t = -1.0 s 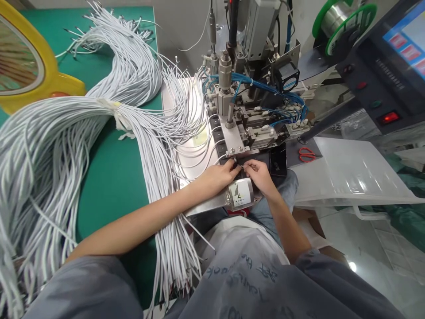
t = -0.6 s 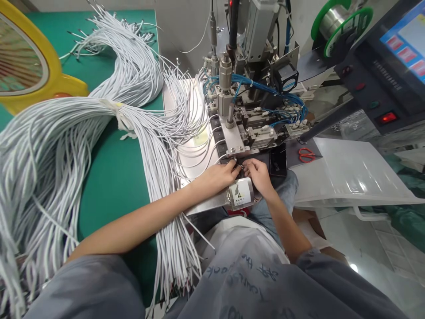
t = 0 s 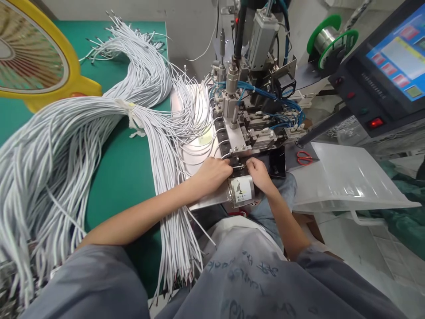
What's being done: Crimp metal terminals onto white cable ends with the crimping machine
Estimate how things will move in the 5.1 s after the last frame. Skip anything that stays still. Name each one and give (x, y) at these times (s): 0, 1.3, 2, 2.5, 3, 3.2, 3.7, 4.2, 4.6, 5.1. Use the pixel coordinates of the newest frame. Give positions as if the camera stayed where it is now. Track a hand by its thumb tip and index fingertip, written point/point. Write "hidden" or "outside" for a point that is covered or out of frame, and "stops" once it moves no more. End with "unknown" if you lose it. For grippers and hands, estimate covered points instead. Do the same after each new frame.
white cable: (238, 167) (223, 146) (223, 146) hidden hidden hidden hidden hidden hidden hidden
white cable: (203, 230) (250, 176) (246, 176) (245, 174) (245, 168) (244, 165) (243, 165) (242, 166) (242, 166) (236, 170)
left hand: (222, 171)/(221, 176) (245, 177)/(250, 180) (247, 177)/(244, 181) (236, 169)/(235, 174) (239, 171)/(240, 174) (233, 169)/(234, 171) (229, 171)/(239, 167) (232, 171)/(238, 168) (232, 171)/(238, 168) (223, 173)/(222, 178)
right hand: (249, 161)/(250, 168) (255, 174)/(252, 173) (249, 174)/(245, 178) (247, 175)/(246, 182) (249, 168)/(245, 170) (250, 166)/(246, 167) (246, 166)/(246, 169) (245, 164)/(245, 167) (243, 163)/(246, 168) (257, 160)/(258, 170)

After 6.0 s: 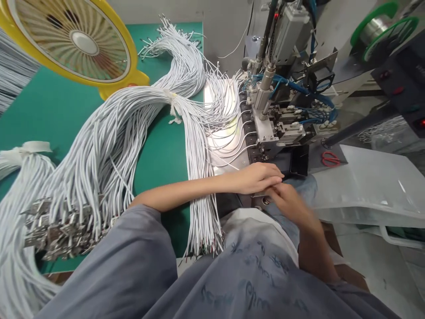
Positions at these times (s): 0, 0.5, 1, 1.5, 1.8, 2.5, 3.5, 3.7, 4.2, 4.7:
white cable: (232, 167) (283, 173) (284, 172) (279, 170) (278, 171) (277, 170) (266, 155) stops
left hand: (280, 179)/(282, 181) (281, 176)/(279, 183) (282, 174)/(284, 180) (269, 171)/(277, 177) (274, 172)/(274, 179) (265, 169)/(266, 171) (259, 158)/(262, 156) (254, 159)/(262, 157) (254, 159)/(260, 157) (252, 159)/(255, 160)
right hand: (265, 187)/(263, 194) (289, 170)/(289, 172) (288, 171)/(287, 174) (282, 172)/(277, 175) (282, 170)/(276, 172) (279, 169)/(277, 178) (269, 154)/(269, 158) (269, 154)/(269, 157) (268, 155)/(268, 158) (266, 152)/(270, 160)

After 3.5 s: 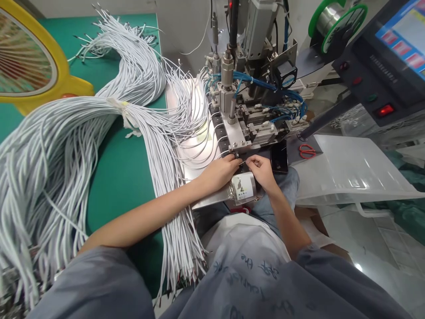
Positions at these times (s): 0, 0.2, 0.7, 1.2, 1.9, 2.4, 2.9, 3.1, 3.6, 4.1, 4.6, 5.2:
white cable: (243, 161) (243, 161) (243, 162) (241, 161) (228, 155) hidden hidden hidden hidden hidden hidden hidden
white cable: hidden hidden hidden hidden (194, 218) (211, 185) (258, 180) (257, 180) (255, 177) (252, 174) (246, 162) (244, 161)
left hand: (236, 166)/(240, 163) (231, 168)/(240, 164) (231, 168)/(238, 164) (228, 168)/(233, 167) (216, 161)/(220, 162) (255, 195)/(253, 195) (253, 183)/(260, 185) (252, 184)/(258, 185) (251, 182)/(254, 188) (243, 177)/(250, 179) (237, 168)/(237, 171) (229, 169)/(241, 163)
right hand: (246, 161)/(247, 164) (245, 161)/(246, 163) (245, 161)/(246, 164) (242, 158)/(248, 166) (196, 226)/(196, 228) (233, 208)/(232, 210) (266, 180)/(259, 178) (260, 178)/(256, 180) (256, 177)/(253, 180) (256, 175)/(257, 187) (253, 164)/(249, 165) (245, 160)/(246, 164)

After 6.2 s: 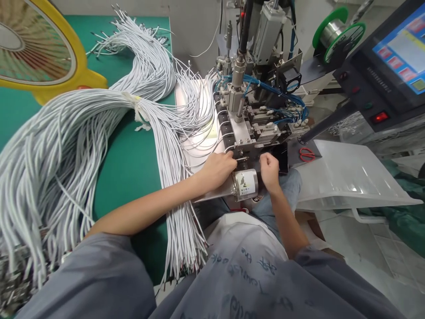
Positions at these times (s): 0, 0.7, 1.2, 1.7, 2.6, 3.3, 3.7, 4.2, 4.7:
white cable: (240, 159) (233, 149) hidden hidden hidden hidden hidden hidden hidden
white cable: hidden (203, 202) (261, 179) (259, 175) (252, 168) (245, 158) (245, 159) (245, 159) (242, 161)
left hand: (225, 163)/(226, 167) (230, 160)/(229, 164) (258, 179)/(260, 174) (255, 177)/(259, 179) (244, 171)/(247, 174) (233, 163)/(239, 161) (233, 163)/(241, 160) (234, 164)/(242, 161) (228, 166)/(228, 169)
right hand: (260, 156)/(261, 165) (210, 210)/(207, 213) (267, 182)/(266, 179) (263, 175)/(257, 177) (256, 166)/(255, 176) (249, 158)/(248, 161) (249, 160)/(249, 162) (248, 157)/(248, 160) (246, 156)/(251, 163)

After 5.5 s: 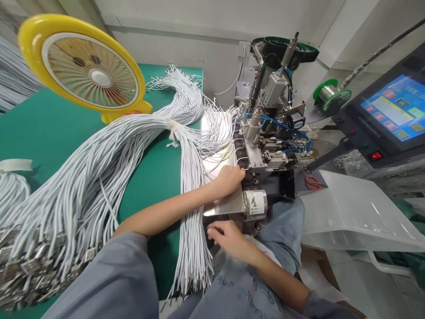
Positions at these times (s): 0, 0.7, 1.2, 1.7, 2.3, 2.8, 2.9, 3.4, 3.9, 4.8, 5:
white cable: hidden (213, 217) (267, 190) (269, 187) (266, 185) (265, 188) (265, 187) (257, 180) stops
left hand: (236, 175)/(238, 176) (255, 190)/(253, 191) (264, 191)/(269, 192) (266, 190)/(269, 194) (264, 188)/(259, 192) (263, 190)/(262, 192) (262, 190)/(264, 191) (250, 182)/(252, 185) (249, 183)/(253, 183) (239, 182)/(240, 187) (240, 182)/(241, 187)
right hand: (208, 230)/(207, 239) (216, 224)/(214, 227) (272, 190)/(271, 189) (271, 186)/(270, 189) (269, 186)/(266, 193) (270, 185)/(267, 194) (269, 184)/(265, 190) (261, 181)/(259, 182) (260, 179)/(260, 182) (264, 180)/(256, 177) (263, 183)/(254, 180)

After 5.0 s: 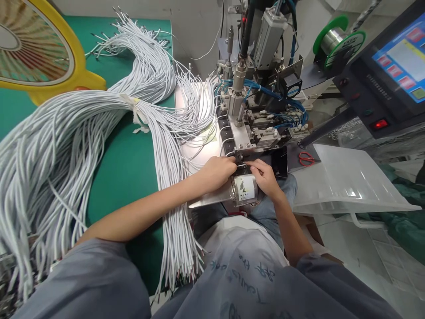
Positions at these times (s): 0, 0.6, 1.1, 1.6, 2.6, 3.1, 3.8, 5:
white cable: (242, 165) (230, 152) (231, 153) hidden hidden hidden hidden hidden
white cable: hidden hidden (189, 215) (193, 218) (255, 168) (255, 167) (254, 168) (246, 163)
left hand: (225, 169)/(228, 174) (220, 161)/(225, 161) (220, 161)/(224, 161) (243, 190)/(248, 192) (253, 171)/(258, 172) (247, 170)/(256, 170) (249, 171)/(255, 174) (234, 167)/(236, 169)
right hand: (251, 167)/(242, 165) (207, 214)/(206, 221) (188, 223)/(190, 223) (200, 219)/(196, 220) (254, 168)/(251, 170) (258, 167)/(254, 168) (259, 167)/(251, 167) (251, 164)/(249, 165)

